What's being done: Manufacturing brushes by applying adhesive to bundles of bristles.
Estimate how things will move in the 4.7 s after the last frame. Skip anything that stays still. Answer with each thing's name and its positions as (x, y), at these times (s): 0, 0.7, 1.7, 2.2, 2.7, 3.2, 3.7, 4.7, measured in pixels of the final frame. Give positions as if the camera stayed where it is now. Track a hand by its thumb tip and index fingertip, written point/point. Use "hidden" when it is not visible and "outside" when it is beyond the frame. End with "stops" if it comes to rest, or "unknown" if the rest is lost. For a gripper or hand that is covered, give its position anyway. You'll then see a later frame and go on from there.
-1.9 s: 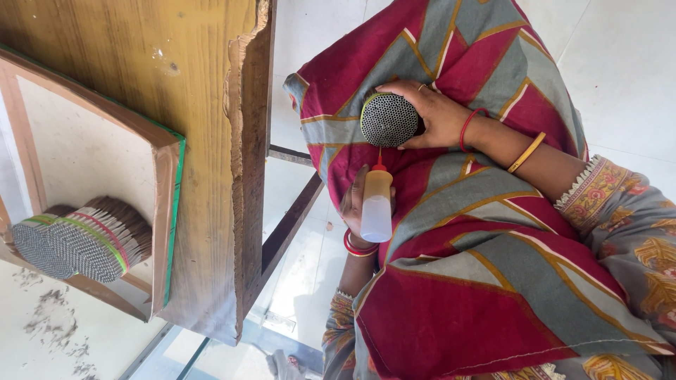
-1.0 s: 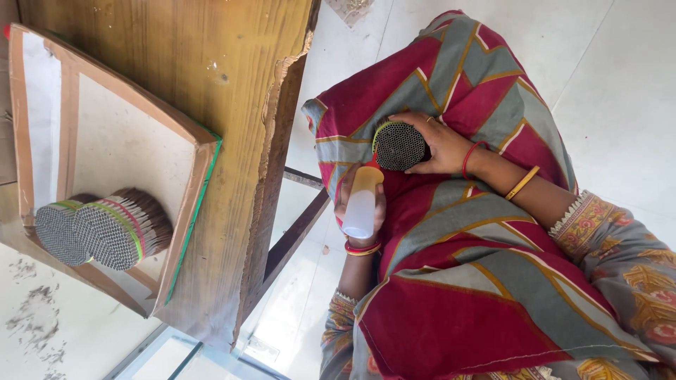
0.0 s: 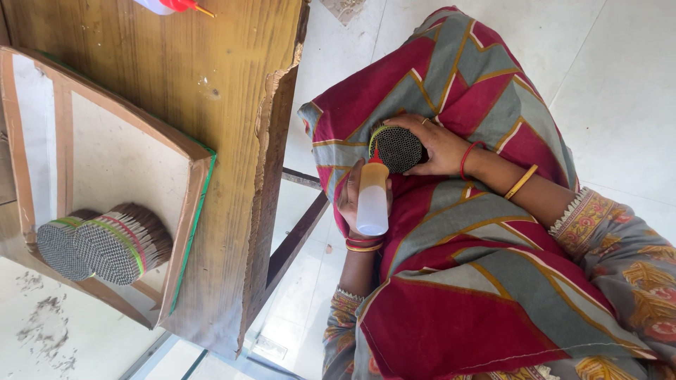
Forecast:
translucent glue bottle with red nozzle: (373, 195) (374, 196) (376, 197) (378, 199) (378, 201) (379, 203) stops
left hand: (391, 179)/(361, 161) (390, 178)/(359, 160) (393, 179)/(364, 162) (395, 180)/(367, 165) (395, 183)/(366, 168) (395, 187)/(366, 170) (396, 187)/(368, 172) (396, 190)/(372, 175)

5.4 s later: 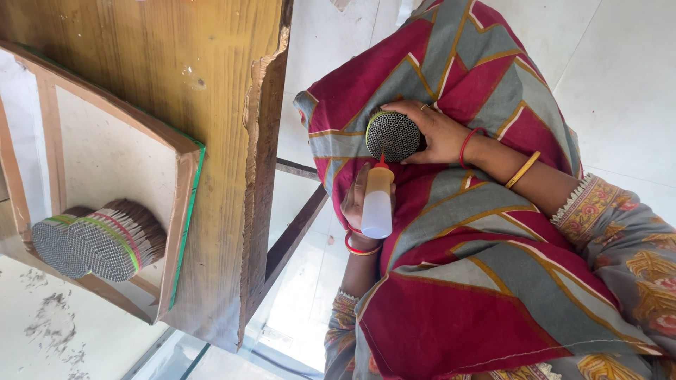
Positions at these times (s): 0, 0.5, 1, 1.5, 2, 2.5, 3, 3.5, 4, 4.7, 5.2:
translucent glue bottle with red nozzle: (378, 199) (377, 201) (378, 204) (376, 206) (376, 205) (374, 207) (373, 207) (371, 210) (373, 209) (372, 210) (361, 188)
left hand: (394, 181)/(368, 167) (393, 182)/(367, 168) (394, 186)/(372, 173) (394, 189)/(366, 173) (392, 186)/(367, 171) (391, 188)/(367, 176) (390, 189)/(366, 176) (387, 192)/(365, 178) (388, 191)/(364, 178) (388, 191)/(362, 177) (379, 170)/(353, 153)

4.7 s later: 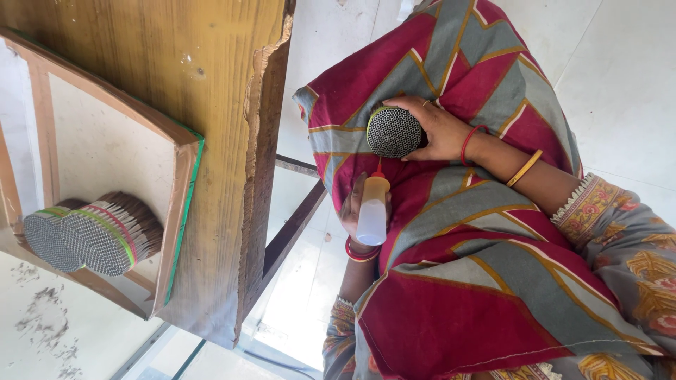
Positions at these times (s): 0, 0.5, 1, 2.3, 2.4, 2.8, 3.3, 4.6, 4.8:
translucent glue bottle with red nozzle: (373, 208) (362, 186) (367, 184) (374, 184) (373, 184) (375, 186) (375, 187) (376, 189) (376, 192)
left hand: (388, 189)/(363, 174) (380, 168)/(355, 150) (383, 165)/(357, 148) (391, 166)/(359, 146) (390, 164)/(359, 146) (392, 168)/(363, 150) (394, 169)/(362, 152) (392, 170)/(363, 155) (395, 173)/(362, 161)

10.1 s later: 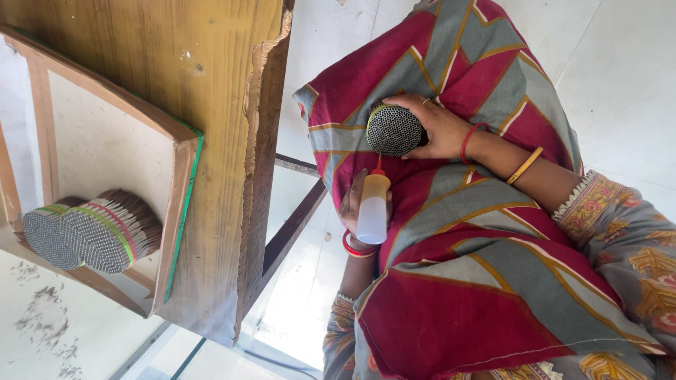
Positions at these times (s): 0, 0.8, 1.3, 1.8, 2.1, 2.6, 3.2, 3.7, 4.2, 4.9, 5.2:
translucent glue bottle with red nozzle: (373, 206) (372, 205) (372, 203) (315, 203) (248, 182) (202, 235) (212, 223) (209, 230) (250, 160) (326, 142) (325, 145)
round bristle bundle with green band: (395, 130) (394, 131) (393, 129) (405, 178) (389, 239) (385, 271) (385, 271) (385, 271) (385, 271) (402, 110) (405, 98)
dark pink cloth rag: hidden hidden hidden outside outside (214, 164) (194, 168) (177, 160) (267, 53) hidden hidden
left hand: (390, 187)/(369, 173) (389, 186)/(364, 174) (389, 187)/(362, 170) (335, 191)/(323, 165) (256, 166)/(267, 158) (196, 218)/(209, 212) (206, 208)/(225, 197) (199, 220)/(224, 206) (240, 153)/(264, 137) (325, 140)/(364, 116) (325, 139)/(351, 119)
right hand: (405, 159)/(386, 101) (406, 160)/(386, 101) (404, 158)/(389, 99) (417, 206)/(408, 154) (406, 263)/(383, 214) (264, 183)/(248, 152) (230, 164)/(224, 160) (231, 183)/(218, 171) (294, 94)/(297, 58) (409, 145)/(393, 74) (408, 130)/(400, 63)

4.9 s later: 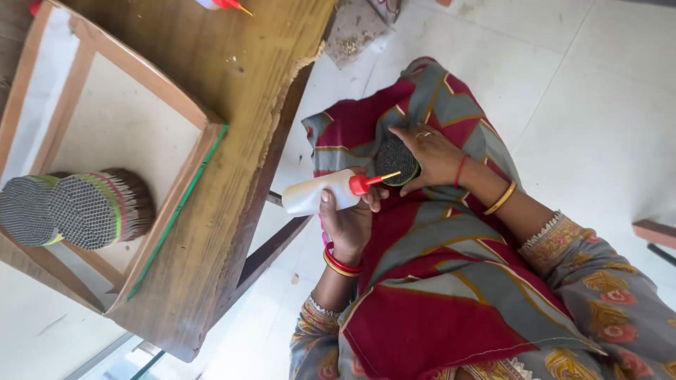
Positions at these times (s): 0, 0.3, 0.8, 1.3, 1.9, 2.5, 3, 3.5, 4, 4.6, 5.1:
translucent glue bottle with red nozzle: (322, 193) (321, 191) (326, 180) (366, 207) (373, 207) (379, 207) (380, 207) (379, 208) stops
left hand: (322, 192)/(361, 171) (321, 186)/(347, 167) (330, 175)/(351, 163) (387, 191)/(363, 170) (392, 188)/(363, 170) (396, 187)/(368, 168) (399, 187)/(368, 166) (397, 187)/(367, 171) (396, 189)/(365, 177) stops

